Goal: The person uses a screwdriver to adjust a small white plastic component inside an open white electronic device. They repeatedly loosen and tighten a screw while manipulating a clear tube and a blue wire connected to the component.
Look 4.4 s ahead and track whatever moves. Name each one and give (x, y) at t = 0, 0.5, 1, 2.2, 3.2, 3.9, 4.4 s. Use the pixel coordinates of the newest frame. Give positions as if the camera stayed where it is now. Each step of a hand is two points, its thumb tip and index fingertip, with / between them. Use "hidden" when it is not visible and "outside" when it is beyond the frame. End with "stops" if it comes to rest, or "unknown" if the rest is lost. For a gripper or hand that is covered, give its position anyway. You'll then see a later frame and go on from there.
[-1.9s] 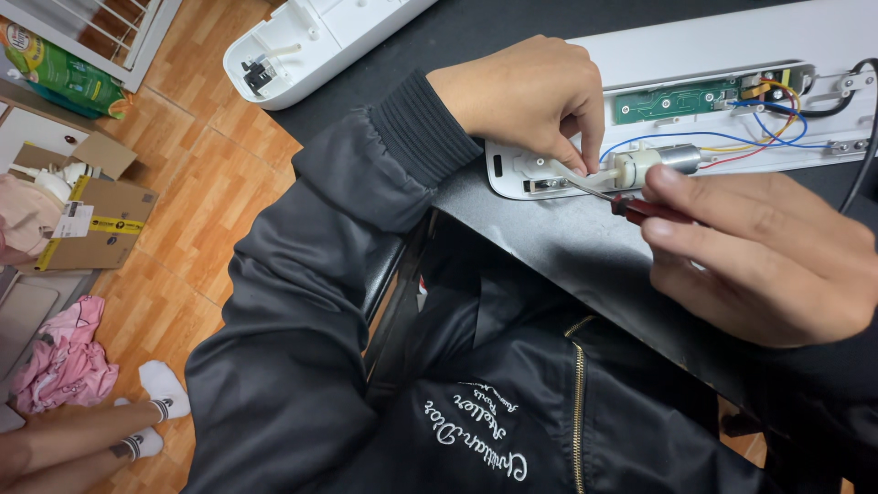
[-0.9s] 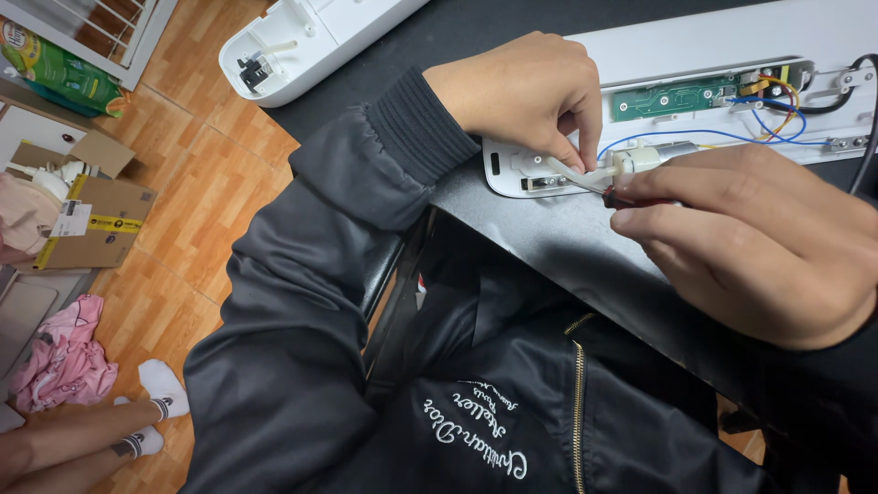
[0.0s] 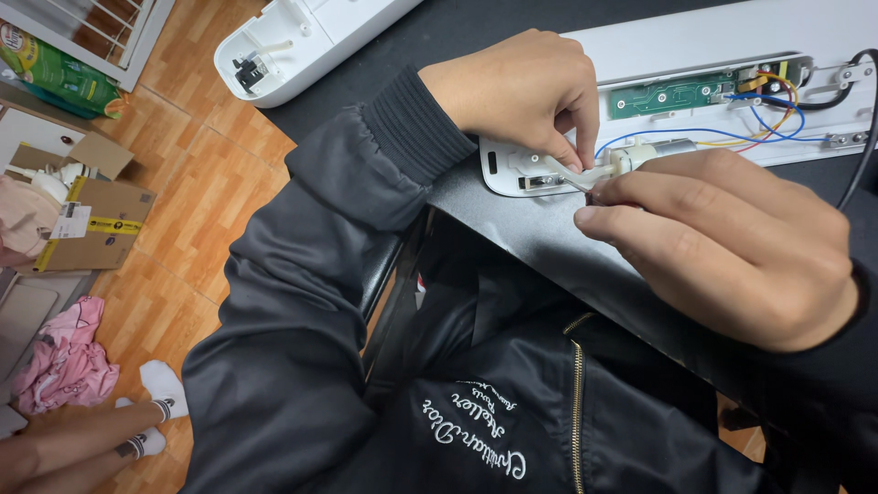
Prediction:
red-handled screwdriver: (593, 196) (595, 195) (615, 202) (613, 213) (605, 183) (589, 204) (596, 200)
right hand: (601, 203)/(590, 214) (583, 200)/(583, 204) (605, 257)/(621, 209) (635, 246)/(608, 221) (587, 220)/(612, 194) (599, 220)/(580, 224) (607, 214)/(590, 217)

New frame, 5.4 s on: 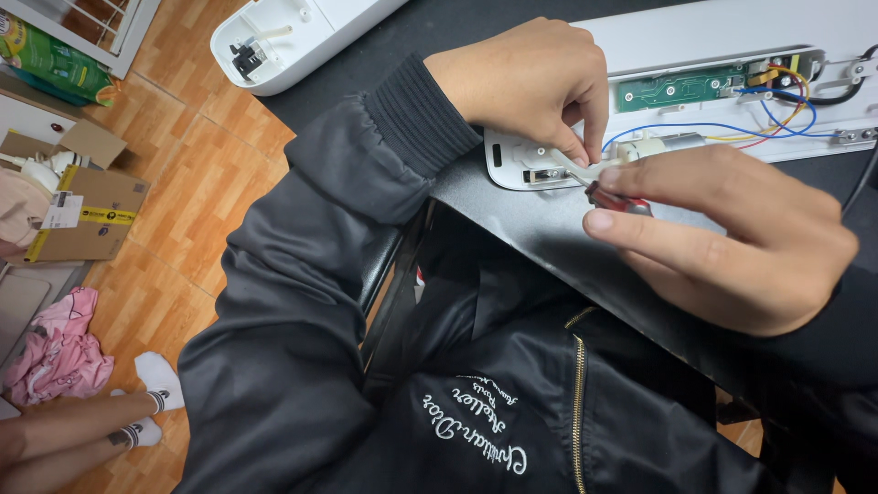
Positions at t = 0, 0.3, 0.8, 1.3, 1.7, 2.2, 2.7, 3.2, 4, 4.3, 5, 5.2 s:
red-handled screwdriver: (604, 196) (607, 199) (620, 190) (637, 207) (700, 221) (765, 236) (746, 234) (783, 230) (844, 223) (842, 220) hidden hidden
blue wire with metal terminal: (645, 126) (645, 126) (645, 126) (645, 126) (645, 126) (645, 126) (645, 126) (645, 126) (645, 126) (626, 131) (638, 135) (640, 135)
small dark screw: hidden hidden hidden (571, 192) (578, 213) (559, 220) hidden hidden hidden hidden hidden hidden
left hand: (584, 165)/(593, 157) (585, 162)/(594, 159) (584, 164)/(596, 159) (584, 164)/(592, 161) (594, 151)/(590, 147) (564, 98)/(564, 111) (511, 144)/(518, 155) (525, 176)/(523, 168) (550, 185)/(539, 170) (555, 171)/(543, 175) (588, 237)/(591, 226) (588, 237)/(591, 227)
right hand: (602, 210)/(589, 216) (582, 227)/(613, 212) (629, 207)/(649, 184) (648, 227)/(632, 233) (632, 262)/(594, 250) (598, 215)/(566, 203) (586, 220)/(550, 203) (636, 202)/(600, 202) (671, 218)/(626, 205) (653, 214)/(626, 202) (620, 214)/(609, 224) (618, 212)/(605, 224)

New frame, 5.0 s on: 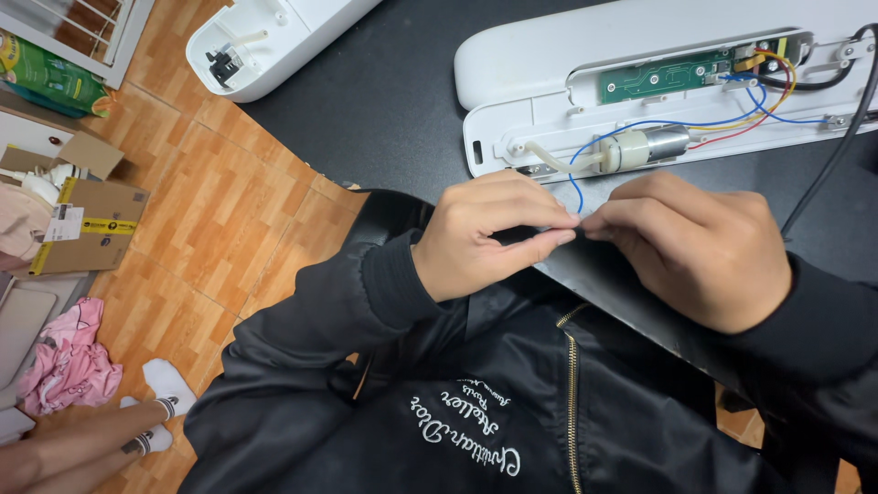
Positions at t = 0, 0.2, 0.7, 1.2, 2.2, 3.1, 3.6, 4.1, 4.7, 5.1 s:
red-handled screwdriver: hidden hidden hidden hidden hidden hidden hidden (794, 238) (781, 228) (800, 220)
left hand: (573, 235)/(575, 224) (573, 235)/(575, 225) (571, 235)/(569, 217) (571, 238)/(564, 201) (565, 235)/(566, 194) (567, 225)/(572, 216) (561, 221)/(566, 179) (556, 215)/(571, 176) (564, 225)/(569, 186) (535, 169)/(547, 144)
right hand: (607, 210)/(596, 220) (606, 208)/(592, 220) (591, 214)/(585, 222) (593, 212)/(587, 223) (581, 236)/(572, 228) (590, 229)/(597, 219) (588, 214)/(582, 222) (586, 203)/(572, 199) (590, 203)/(589, 198) (590, 189)/(591, 192)

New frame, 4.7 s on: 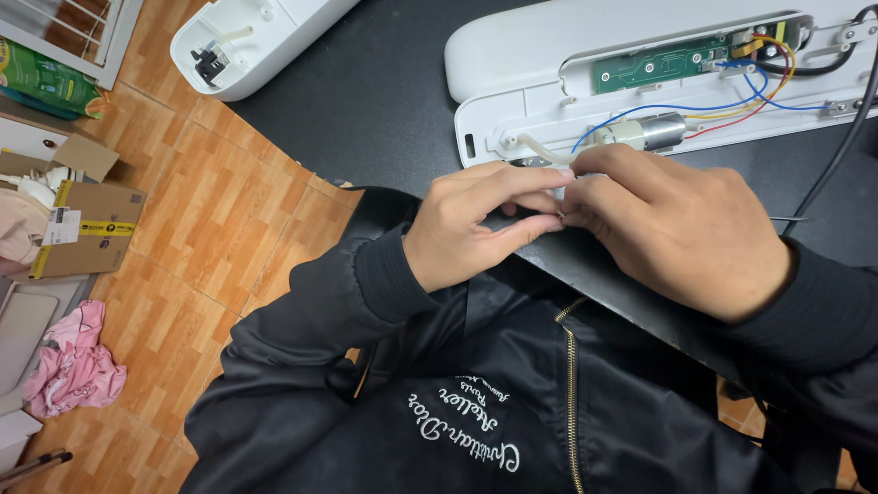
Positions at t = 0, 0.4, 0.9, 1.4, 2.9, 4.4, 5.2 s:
red-handled screwdriver: (782, 218) (801, 209) (758, 208) hidden (763, 173) hidden (650, 69)
blue wire with metal terminal: (606, 122) (599, 129) (594, 129) (591, 130) (578, 125) hidden (564, 67)
left hand: (561, 218)/(565, 179) (531, 163)/(542, 137) (540, 169)/(538, 152) (551, 179)/(555, 158) (522, 148)/(536, 144) (522, 135)/(535, 128) (522, 144)/(536, 106)
right hand: (587, 196)/(585, 191) (587, 182)/(587, 185) (562, 164)/(568, 176) (557, 167)/(571, 172) (579, 141)/(589, 164) (565, 135)/(562, 132) (580, 66)/(580, 86)

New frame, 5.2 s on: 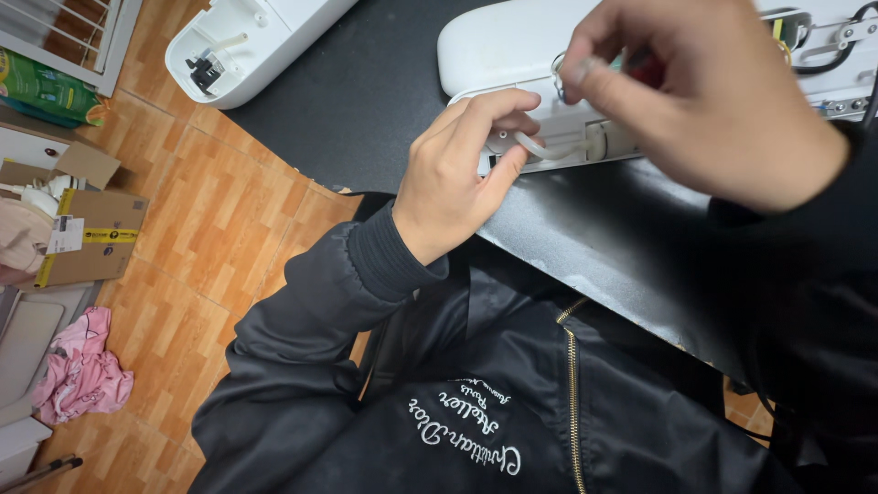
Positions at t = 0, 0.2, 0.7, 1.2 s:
red-handled screwdriver: (645, 66) (679, 38) (633, 92) hidden
left hand: (517, 145)/(529, 106) (523, 140)/(532, 143) (524, 144)/(531, 139) (502, 140)/(494, 149)
right hand: (573, 64)/(574, 85) (582, 12)/(584, 38) (577, 107)/(570, 104) (581, 131)/(590, 148)

